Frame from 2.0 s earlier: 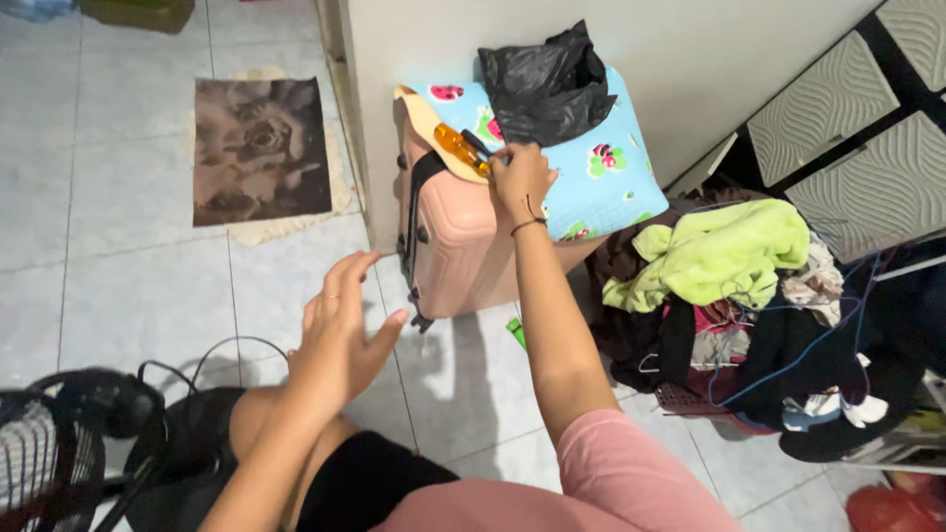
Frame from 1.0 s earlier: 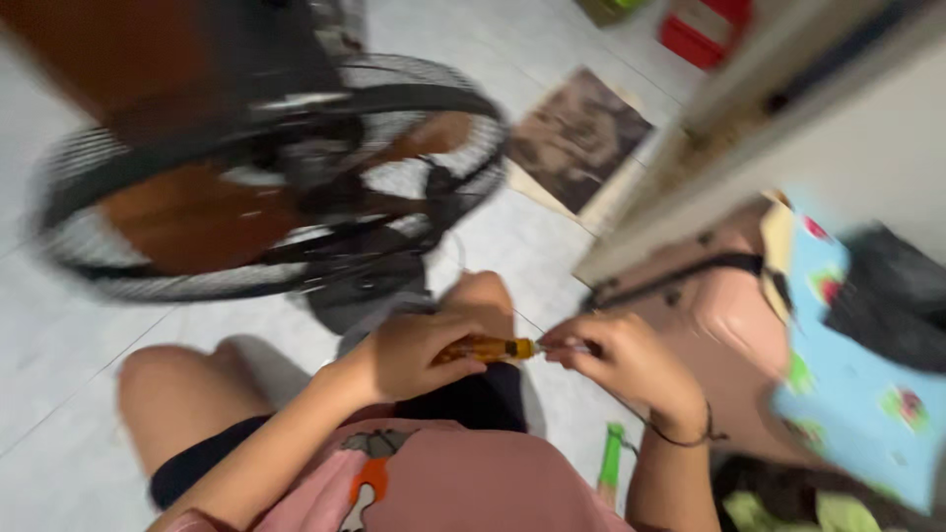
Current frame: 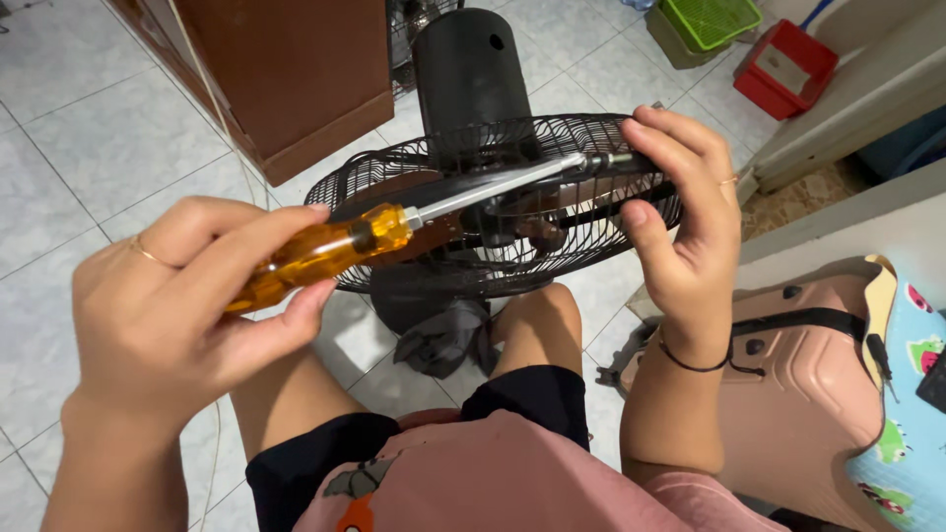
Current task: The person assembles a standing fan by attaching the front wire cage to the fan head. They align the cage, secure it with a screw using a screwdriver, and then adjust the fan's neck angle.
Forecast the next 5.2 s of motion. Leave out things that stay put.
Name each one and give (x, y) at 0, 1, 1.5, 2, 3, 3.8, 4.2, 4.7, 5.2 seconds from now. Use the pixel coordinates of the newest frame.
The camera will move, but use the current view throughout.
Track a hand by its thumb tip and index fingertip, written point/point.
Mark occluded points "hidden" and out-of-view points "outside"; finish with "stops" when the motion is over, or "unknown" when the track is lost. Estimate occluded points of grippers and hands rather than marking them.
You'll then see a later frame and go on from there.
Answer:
screwdriver with amber handle: (381, 231) (375, 229) (375, 216) (367, 215) (359, 200) (349, 181) (341, 189) (335, 181) (331, 202)
left hand: (326, 267)/(312, 214) (315, 263)/(301, 203) (317, 252)/(311, 182) (334, 250)/(302, 178) (329, 226)/(290, 174) (295, 199)/(281, 162) (295, 225)/(251, 155) (290, 197)/(253, 164) (311, 241)/(271, 161)
right hand: (623, 203)/(636, 143) (628, 205)/(639, 138) (629, 205)/(637, 140) (639, 186)/(633, 146) (623, 176)/(634, 165) (611, 170)/(627, 164) (608, 170)/(624, 164) (606, 171)/(622, 168) (599, 175)/(613, 177)

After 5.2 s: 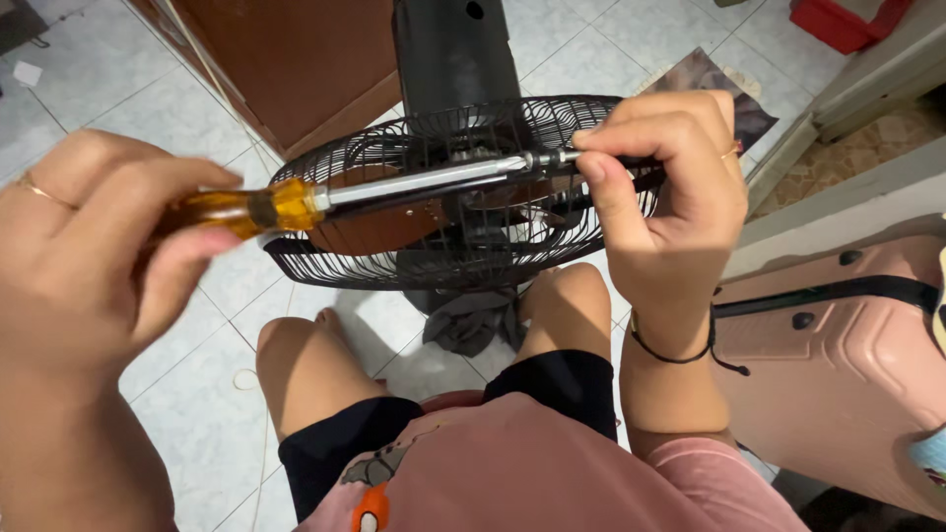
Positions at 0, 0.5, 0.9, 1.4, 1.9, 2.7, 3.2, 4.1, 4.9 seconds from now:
left hand: (265, 252)/(205, 171) (261, 241)/(220, 171) (263, 250)/(199, 175) (227, 217)/(217, 178) (240, 224)/(214, 178) (260, 255)/(218, 185) (267, 237)/(227, 190) (276, 242)/(224, 195) (271, 238)/(218, 195)
right hand: (575, 151)/(591, 152) (573, 151)/(586, 150) (572, 153)/(587, 147) (566, 154)/(585, 151) (568, 154)/(583, 151) (550, 165)/(569, 151) (549, 172)/(573, 149) (551, 172)/(569, 141) (546, 178)/(559, 151)

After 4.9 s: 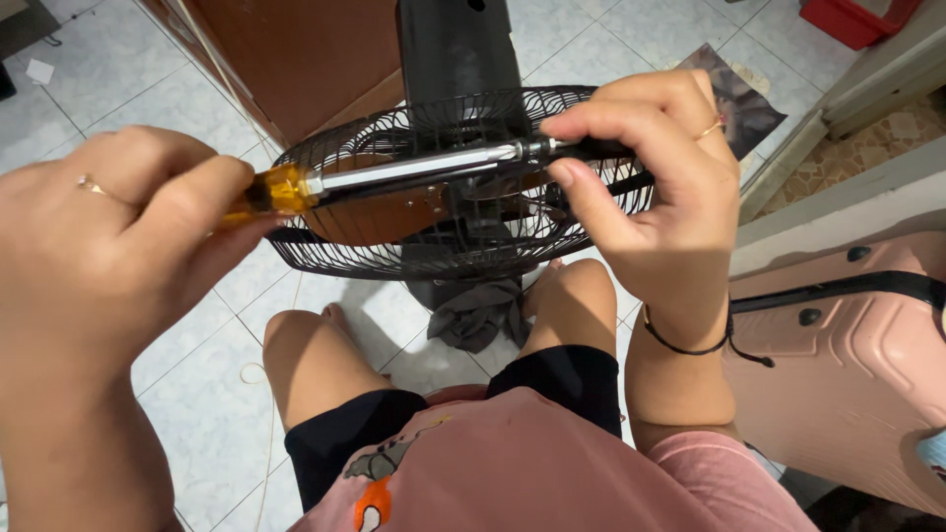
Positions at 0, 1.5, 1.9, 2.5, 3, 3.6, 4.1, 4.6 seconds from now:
screwdriver with amber handle: (285, 189) (278, 177) (302, 185) (275, 162) (255, 144) (261, 142) (314, 148) (314, 152)
black standing fan with wire cage: (467, 180) (455, 185) (454, 183) (454, 187) (457, 187) (432, 195) (436, 190) (479, 178)
left hand: (279, 223)/(228, 179) (305, 197)/(262, 141) (319, 198)/(269, 167) (303, 166)/(258, 147) (295, 176)/(254, 143) (335, 165)/(310, 113) (245, 162)/(196, 126) (242, 169)/(189, 150)
right hand: (553, 166)/(566, 138) (544, 166)/(553, 135) (544, 165)/(557, 136) (546, 168)/(555, 137) (546, 170)/(554, 142) (464, 145)/(468, 133) (476, 136)/(488, 129) (679, 146)/(652, 81)

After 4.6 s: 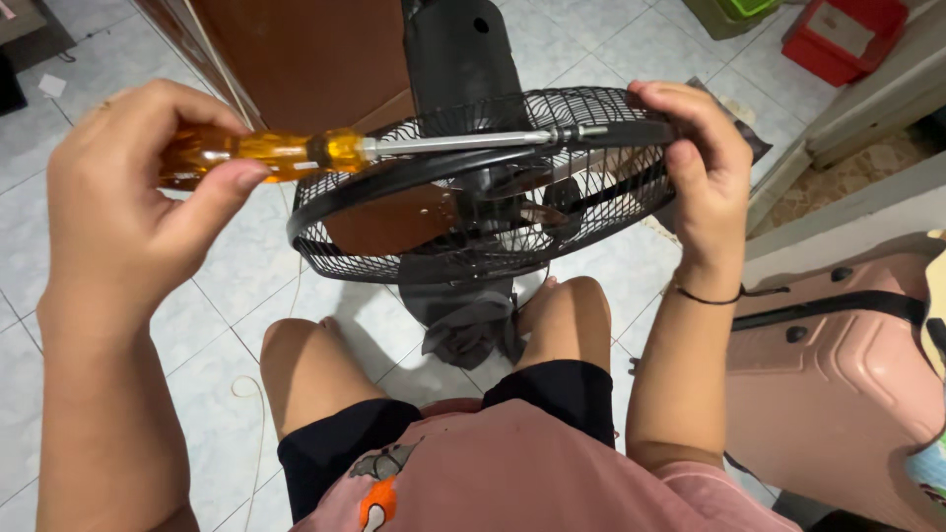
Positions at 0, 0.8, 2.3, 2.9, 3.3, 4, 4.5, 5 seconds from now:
screwdriver with amber handle: (334, 151) (327, 152) (328, 173) (317, 168) (322, 167) (313, 170) (301, 157) (308, 170)
left hand: (269, 163)/(221, 145) (237, 154)/(228, 127) (245, 181)/(239, 157) (273, 208)/(232, 143) (286, 197)/(245, 149) (293, 200)/(247, 153) (279, 192)/(234, 123) (298, 203)/(251, 140)
right hand: (669, 152)/(644, 96) (670, 149)/(661, 127) (671, 156)/(660, 134) (666, 156)/(655, 134) (660, 154)/(652, 133) (661, 159)/(653, 138) stops

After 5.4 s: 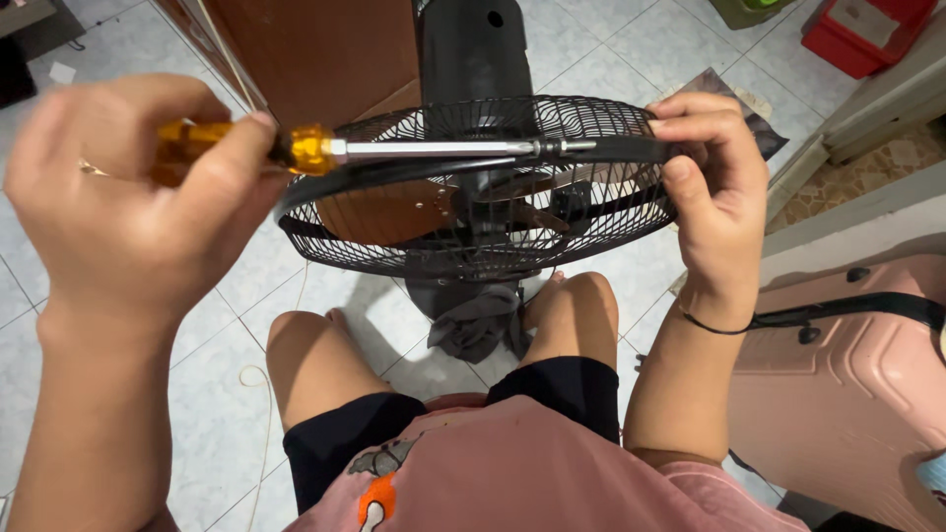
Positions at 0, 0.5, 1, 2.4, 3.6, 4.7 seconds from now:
screwdriver with amber handle: (306, 149) (304, 160) (303, 155) (192, 132) (245, 135) (244, 141)
black standing fan with wire cage: (480, 185) (479, 183) (478, 180) (473, 174) (470, 147) (481, 123)
left hand: (269, 178)/(253, 140) (326, 189)/(262, 129) (265, 133)/(251, 141) (262, 171)/(222, 125) (268, 154)/(272, 133) (274, 179)/(288, 141)
right hand: (671, 163)/(660, 140) (669, 163)/(661, 139) (670, 164)/(662, 141) (677, 173)/(676, 108) (705, 95)/(650, 61) (649, 184)/(636, 127)

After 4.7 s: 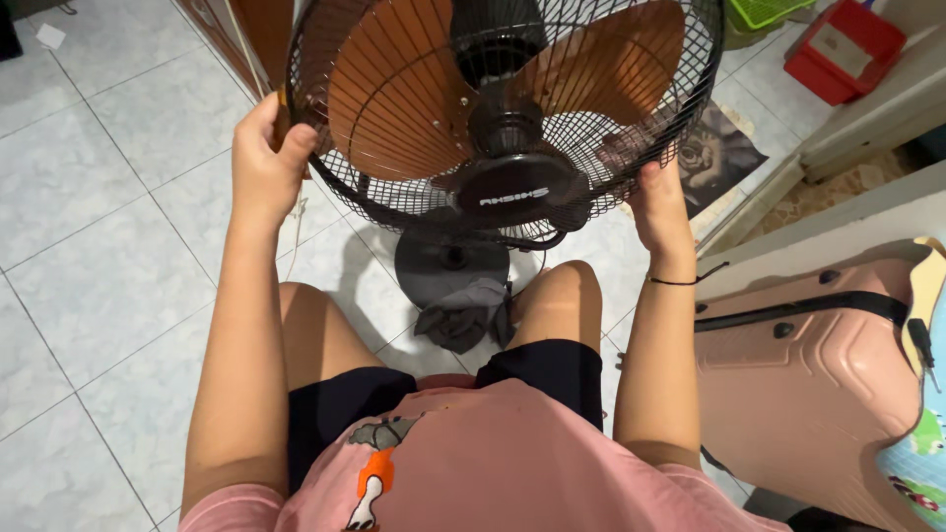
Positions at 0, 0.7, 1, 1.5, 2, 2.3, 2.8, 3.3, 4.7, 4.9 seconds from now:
screwdriver with amber handle: (279, 100) (301, 180) (301, 179) (301, 180) (302, 186) (305, 187) (305, 188) (302, 186) hidden hidden
black standing fan with wire cage: (503, 103) (504, 116) (506, 115) (500, 110) (503, 113) (502, 109) (504, 108) (500, 112) (422, 183) (430, 183)
left hand: (310, 137)/(316, 107) (323, 182)/(328, 180) (325, 180)/(327, 177) (325, 183)/(328, 179) (327, 186)/(330, 183) (330, 188)/(331, 187) (329, 192)/(329, 191) (328, 185)/(328, 183) (287, 180)/(300, 191) (291, 180)/(304, 191)
right hand: (654, 173)/(642, 123) (555, 213)/(559, 199) (557, 209)/(552, 200) (708, 145)/(702, 107) (734, 109)/(711, 97) (732, 6)/(710, 21) (719, 38)/(710, 26) (714, 59)/(706, 40) (621, 191)/(656, 160) (626, 203)/(678, 152)

